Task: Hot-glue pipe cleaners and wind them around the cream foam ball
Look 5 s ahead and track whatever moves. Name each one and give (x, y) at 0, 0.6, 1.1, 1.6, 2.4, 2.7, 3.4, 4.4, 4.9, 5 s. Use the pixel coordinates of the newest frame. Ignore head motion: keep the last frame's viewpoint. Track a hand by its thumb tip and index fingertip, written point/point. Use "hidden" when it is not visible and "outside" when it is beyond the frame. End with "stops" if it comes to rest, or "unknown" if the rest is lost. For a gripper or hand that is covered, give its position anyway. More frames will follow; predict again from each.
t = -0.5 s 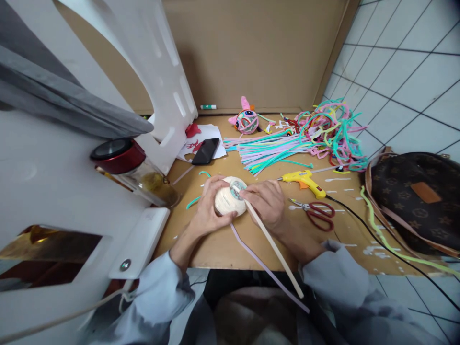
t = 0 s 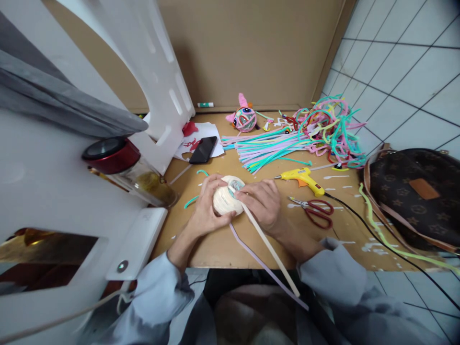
cream pipe cleaner: (268, 244) (260, 250) (255, 254) (253, 254) (253, 258) (254, 255) (255, 255) (254, 255) (234, 254) (234, 252)
right hand: (242, 197)/(235, 198) (239, 201)/(234, 202) (236, 204)/(232, 201) (235, 204)/(231, 202) (233, 206)/(229, 202) (234, 205)/(230, 202) (234, 204)/(231, 202) (235, 202)/(229, 203) (234, 205)/(228, 201) (231, 208)/(227, 201)

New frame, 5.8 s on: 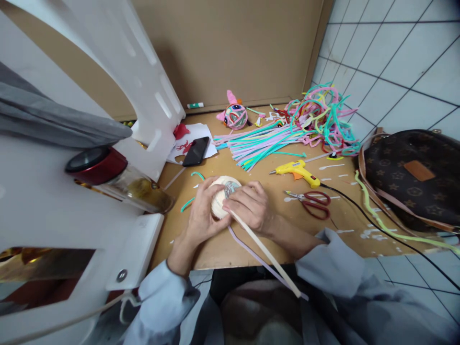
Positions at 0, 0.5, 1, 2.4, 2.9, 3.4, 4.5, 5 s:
cream foam ball: (226, 196) (226, 196) (225, 195) (219, 192) (219, 191) (219, 193) stops
cream pipe cleaner: (262, 247) (263, 243) (247, 245) (208, 246) (202, 238) (193, 244) (188, 248) (187, 248)
yellow hot glue gun: (298, 171) (298, 171) (298, 171) (294, 170) (271, 158) (240, 164) (237, 168) (238, 168)
left hand: (231, 210)/(224, 187) (233, 210)/(225, 188) (230, 208)/(223, 187) (226, 203)/(209, 180) (224, 202)/(209, 179) (226, 205)/(211, 180) stops
right hand: (225, 205)/(224, 207) (224, 204)/(224, 206) (224, 205)/(222, 203) (292, 175)/(306, 172) (274, 165)/(281, 157) (248, 173)/(252, 167) (246, 175)/(246, 168) (249, 174)/(247, 170)

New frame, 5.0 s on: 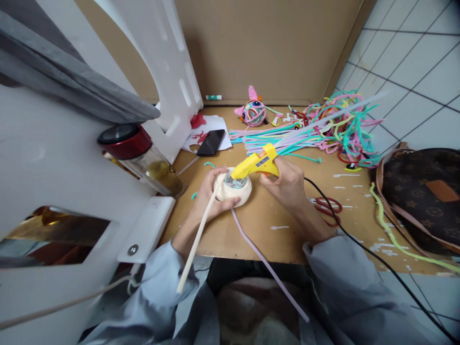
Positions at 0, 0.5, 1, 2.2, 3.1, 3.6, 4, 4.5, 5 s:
cream pipe cleaner: (198, 233) (199, 234) (200, 234) (200, 234) (201, 228) (207, 235) (273, 187) (273, 181) (270, 183)
yellow hot glue gun: (260, 163) (258, 163) (259, 163) (276, 157) (289, 169) stops
right hand: (266, 171)/(265, 167) (264, 171)/(263, 167) (266, 172)/(264, 168) (273, 167)/(277, 165) (287, 165)/(292, 163) (211, 206)/(204, 206) (243, 184)/(235, 186) (244, 184)/(243, 185) (245, 187)/(242, 189)

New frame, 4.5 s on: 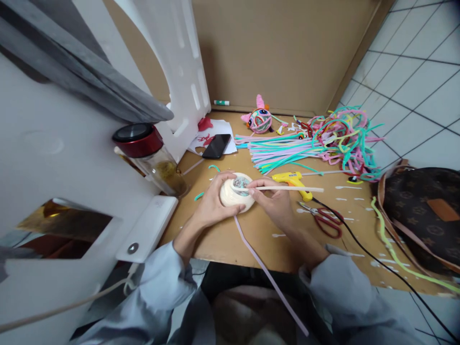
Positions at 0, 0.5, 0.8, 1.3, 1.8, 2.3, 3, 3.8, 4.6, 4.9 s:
left hand: (243, 206)/(235, 179) (244, 206)/(235, 179) (243, 205)/(235, 179) (229, 189)/(235, 180) stops
right hand: (249, 189)/(247, 190) (250, 192)/(246, 194) (249, 193)/(246, 195) (248, 193)/(244, 196) stops

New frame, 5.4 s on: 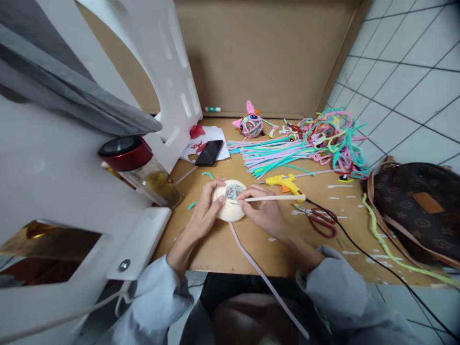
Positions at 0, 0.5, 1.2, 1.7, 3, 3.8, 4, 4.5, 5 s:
cream pipe cleaner: (267, 198) (267, 197) (268, 197) (267, 197) (268, 196) (273, 198) (272, 209) (246, 241) (269, 210)
left hand: (223, 196)/(224, 187) (223, 196)/(224, 191) (228, 207)/(225, 193) (227, 205)/(225, 192) (228, 201)/(227, 194) (241, 216)/(228, 195) (243, 218)/(228, 195) (241, 214)/(227, 194) (242, 214)/(227, 193)

